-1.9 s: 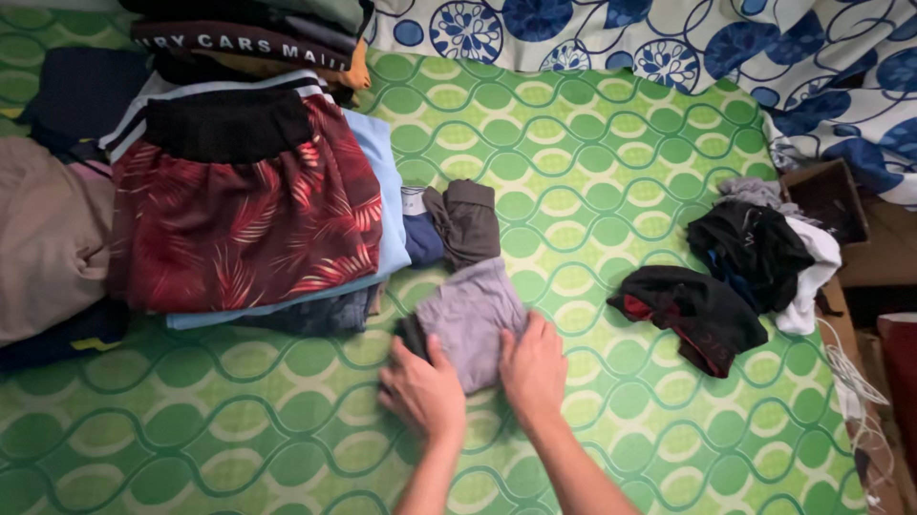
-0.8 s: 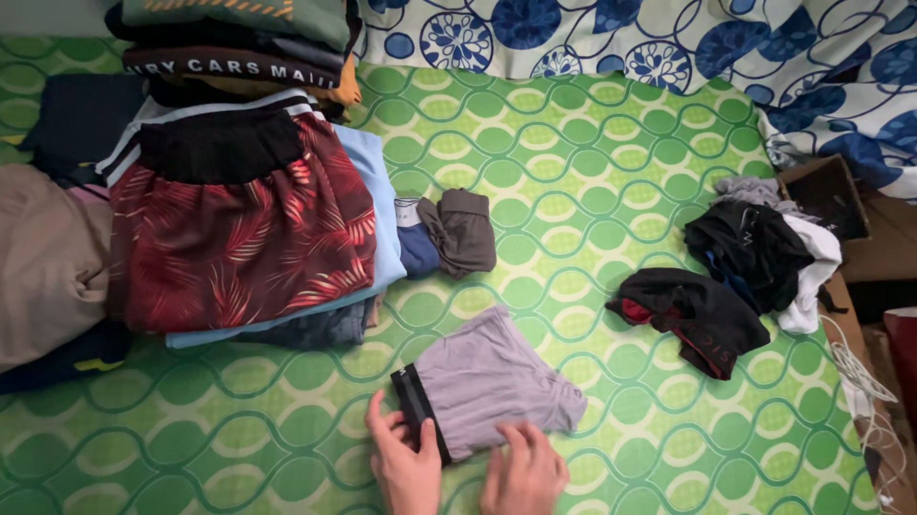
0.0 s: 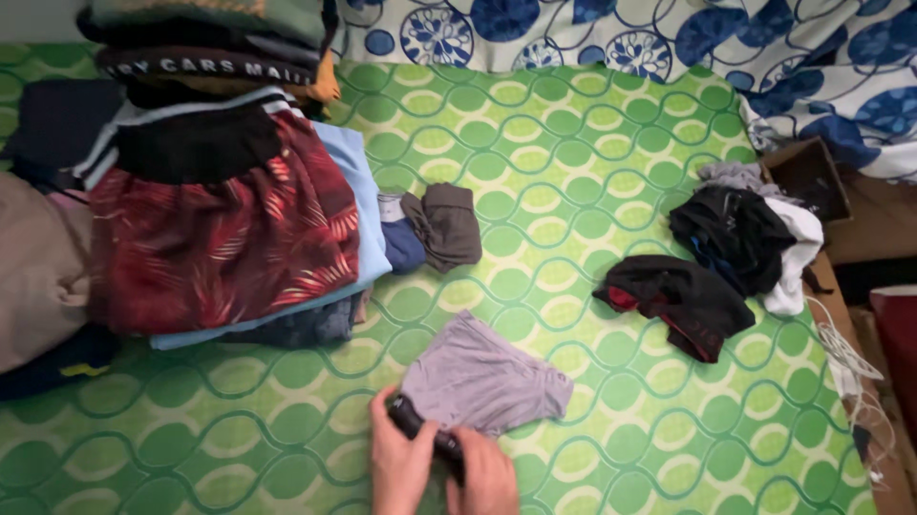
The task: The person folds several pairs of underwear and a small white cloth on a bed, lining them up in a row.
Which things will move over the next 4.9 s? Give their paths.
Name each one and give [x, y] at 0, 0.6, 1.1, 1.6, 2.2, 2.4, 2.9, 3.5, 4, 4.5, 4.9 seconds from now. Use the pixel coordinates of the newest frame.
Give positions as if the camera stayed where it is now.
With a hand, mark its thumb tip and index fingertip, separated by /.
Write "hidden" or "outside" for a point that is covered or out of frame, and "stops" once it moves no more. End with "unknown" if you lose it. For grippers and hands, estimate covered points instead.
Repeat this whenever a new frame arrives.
light gray briefs with black waistband: [477, 385] [523, 371] [519, 366] [537, 326] [532, 221] [518, 198] [528, 225] stops
black briefs with red trim: [679, 299] [679, 299] [679, 299] [679, 299] [679, 299] [679, 299] [679, 299] [673, 322] [684, 328] [610, 288] [581, 425]
left hand: [431, 417]/[383, 384] [512, 338]/[483, 297] [498, 348]/[460, 326] [502, 312]/[514, 304] [497, 220]/[495, 175] [511, 228]/[513, 205] [547, 245]/[560, 214] [637, 311]/[631, 301] [642, 274]/[628, 261] [489, 290]/[542, 260] [430, 486]/[464, 416]
right hand: [454, 483]/[458, 430] [538, 380]/[553, 344] [545, 369]/[578, 382] [579, 308]/[552, 304] [551, 191]/[536, 195] [527, 205]/[537, 193] [601, 235]/[606, 215] [694, 366]/[703, 331] [755, 329]/[729, 309] [756, 292]/[740, 274] [719, 381]/[697, 374]

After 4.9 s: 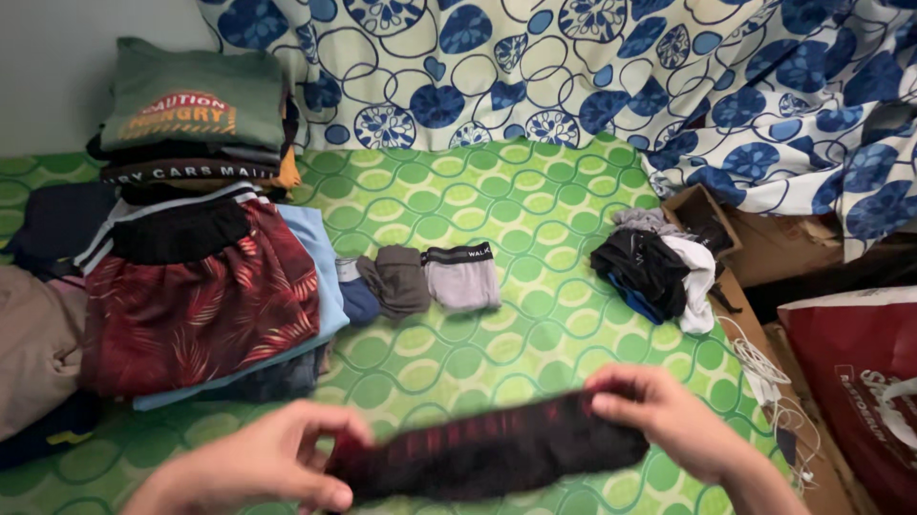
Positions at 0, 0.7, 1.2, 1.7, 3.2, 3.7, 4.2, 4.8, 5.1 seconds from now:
black briefs with red trim: [490, 449] [460, 442] [450, 426] [457, 441] [421, 436] [424, 434] [427, 447] [435, 441] [431, 428]
left hand: [341, 504]/[377, 446] [392, 408]/[396, 370] [387, 440]/[362, 404] [401, 456]/[407, 403] [410, 419]/[402, 373] [421, 459]/[406, 405] [406, 478]/[383, 420] outside [376, 507]/[388, 485]
right hand: [597, 398]/[585, 395] [526, 374]/[522, 362] [496, 346]/[511, 316] outside/[499, 500] [420, 452]/[427, 413] [469, 444]/[501, 410] [474, 445]/[493, 400] outside [432, 503]/[426, 482]

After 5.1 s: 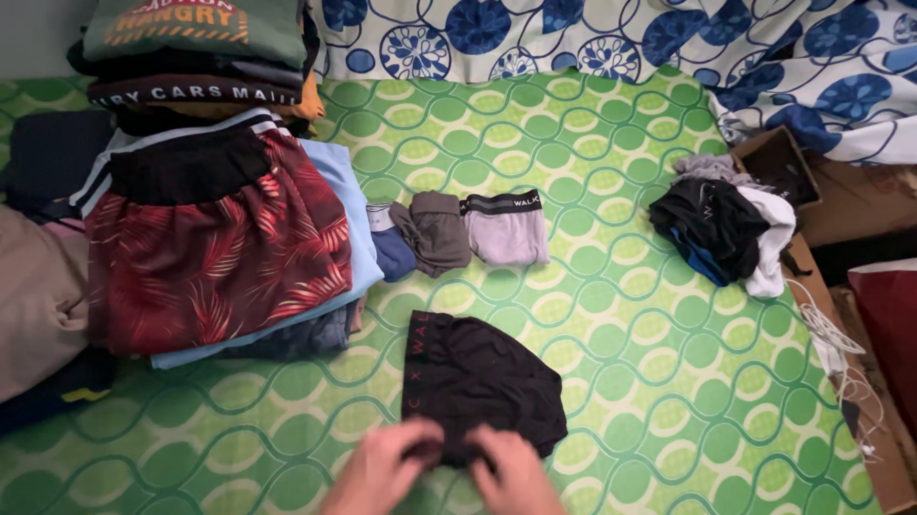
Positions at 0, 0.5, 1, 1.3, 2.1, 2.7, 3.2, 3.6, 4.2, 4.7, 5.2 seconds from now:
black briefs with red trim: [477, 386] [459, 357] [477, 356] [485, 360] [459, 357] [464, 370] [473, 386] [491, 371] [582, 315] [586, 215] [567, 219]
left hand: [423, 465]/[434, 443] [434, 322]/[420, 289] [447, 377]/[443, 345] [453, 366]/[420, 328] [434, 367]/[434, 370] [450, 377]/[438, 369] [461, 382]/[472, 355] [448, 355]/[461, 359] [569, 325]/[556, 269] [586, 236]/[590, 198] [551, 250]/[551, 192]
right hand: [479, 462]/[472, 441] [463, 322]/[470, 301] [529, 375]/[556, 341] [535, 389]/[560, 370] [473, 353]/[482, 334] [486, 379]/[510, 345] [491, 380]/[476, 358] [527, 388]/[505, 363] [586, 303]/[573, 294] [591, 206]/[591, 201] [566, 213]/[577, 193]

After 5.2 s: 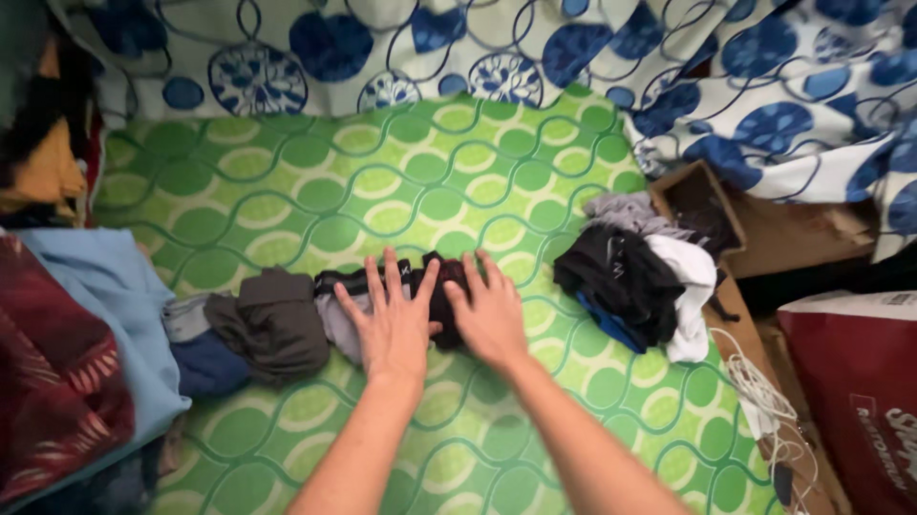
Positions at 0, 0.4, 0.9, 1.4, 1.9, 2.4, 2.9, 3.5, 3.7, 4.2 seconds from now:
black briefs with blue trim: [609, 302] [606, 291] [626, 383] outside outside outside outside outside outside outside
left hand: [437, 331]/[431, 259] [491, 339]/[489, 248] [629, 390]/[636, 348] outside outside outside outside outside outside outside
right hand: [451, 286]/[467, 255] [584, 320]/[575, 298] [664, 364]/[662, 325] outside/[603, 495] outside/[467, 514] outside outside/[485, 494] [597, 508]/[570, 472] [638, 500]/[611, 466] outside/[620, 504]

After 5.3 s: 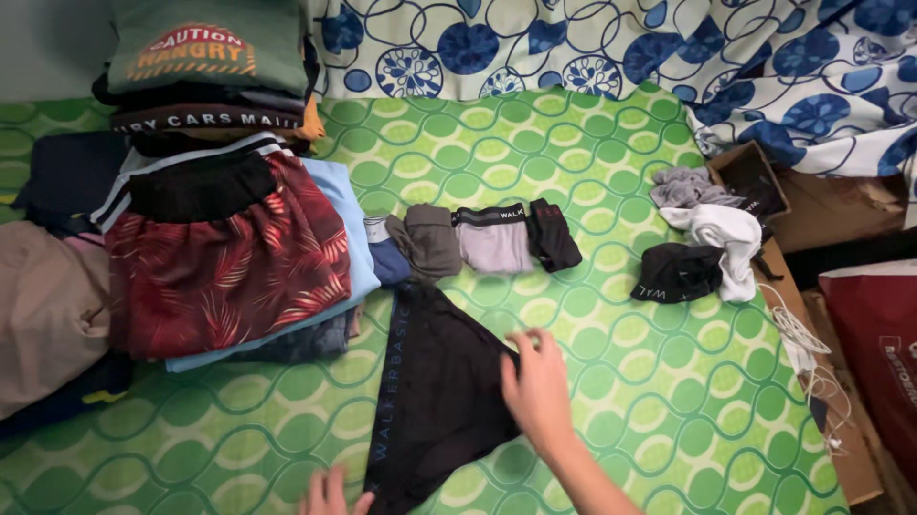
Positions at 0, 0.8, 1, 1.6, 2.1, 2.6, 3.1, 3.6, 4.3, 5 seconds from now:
black briefs with blue trim: [441, 389] [456, 378] [460, 358] [459, 342] [472, 339] [484, 361] [491, 346] [489, 356] [486, 366] [467, 360]
left hand: [372, 491]/[351, 465] [406, 470]/[405, 451] [409, 390]/[389, 368] [414, 293]/[405, 278] [426, 314]/[416, 294] [437, 358]/[436, 338] [466, 376]/[446, 332] [457, 370]/[435, 331] [433, 350]/[416, 341] [441, 366]/[413, 340]
right hand: [506, 360]/[512, 338] [427, 481]/[414, 453] [428, 400]/[425, 378] [513, 405]/[515, 371] [543, 391]/[561, 360] [557, 362]/[568, 348] [463, 396]/[470, 351] [545, 357]/[571, 314] [546, 368]/[548, 363] [452, 415]/[455, 390]

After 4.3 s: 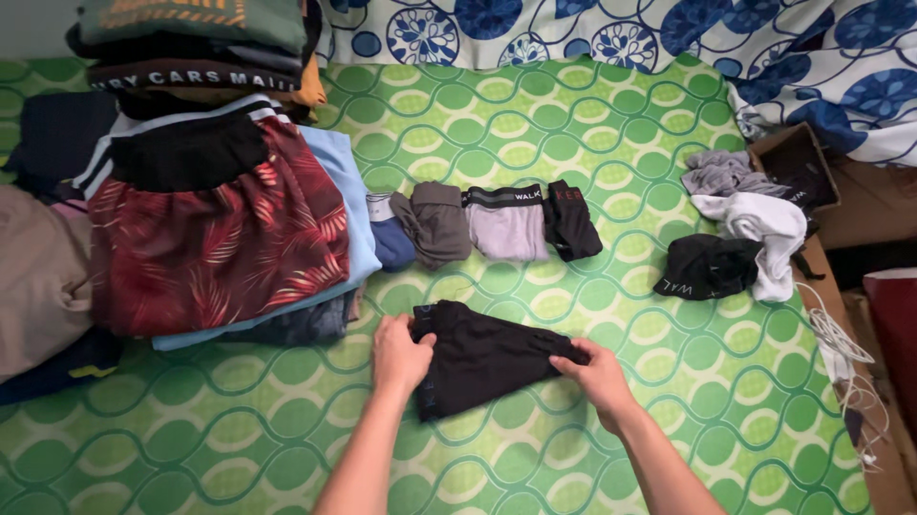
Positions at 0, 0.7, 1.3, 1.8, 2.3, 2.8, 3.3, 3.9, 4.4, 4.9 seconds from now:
black briefs with blue trim: [487, 358] [465, 351] [470, 351] [472, 364] [474, 365] [565, 310] [635, 199] [598, 202] [613, 205] [613, 205]
black briefs with gray lettering: [708, 266] [708, 266] [708, 266] [708, 266] [708, 266] [708, 266] [708, 266] [708, 266] [687, 264] [657, 303]
left hand: [432, 338]/[415, 328] [438, 355]/[411, 327] [454, 371]/[426, 306] [432, 358]/[445, 351] [460, 374]/[436, 332] [541, 306]/[531, 284] [620, 211]/[615, 171] [597, 225]/[601, 194] [653, 309]/[670, 272] [622, 302]/[623, 305]
right hand: [550, 363]/[553, 358] [446, 409]/[450, 383] [489, 353]/[488, 314] [513, 366]/[497, 348] [495, 371]/[500, 349] [578, 295]/[573, 271] [634, 181]/[635, 171] [597, 193]/[627, 163] [688, 304]/[696, 267] [653, 349]/[660, 323]

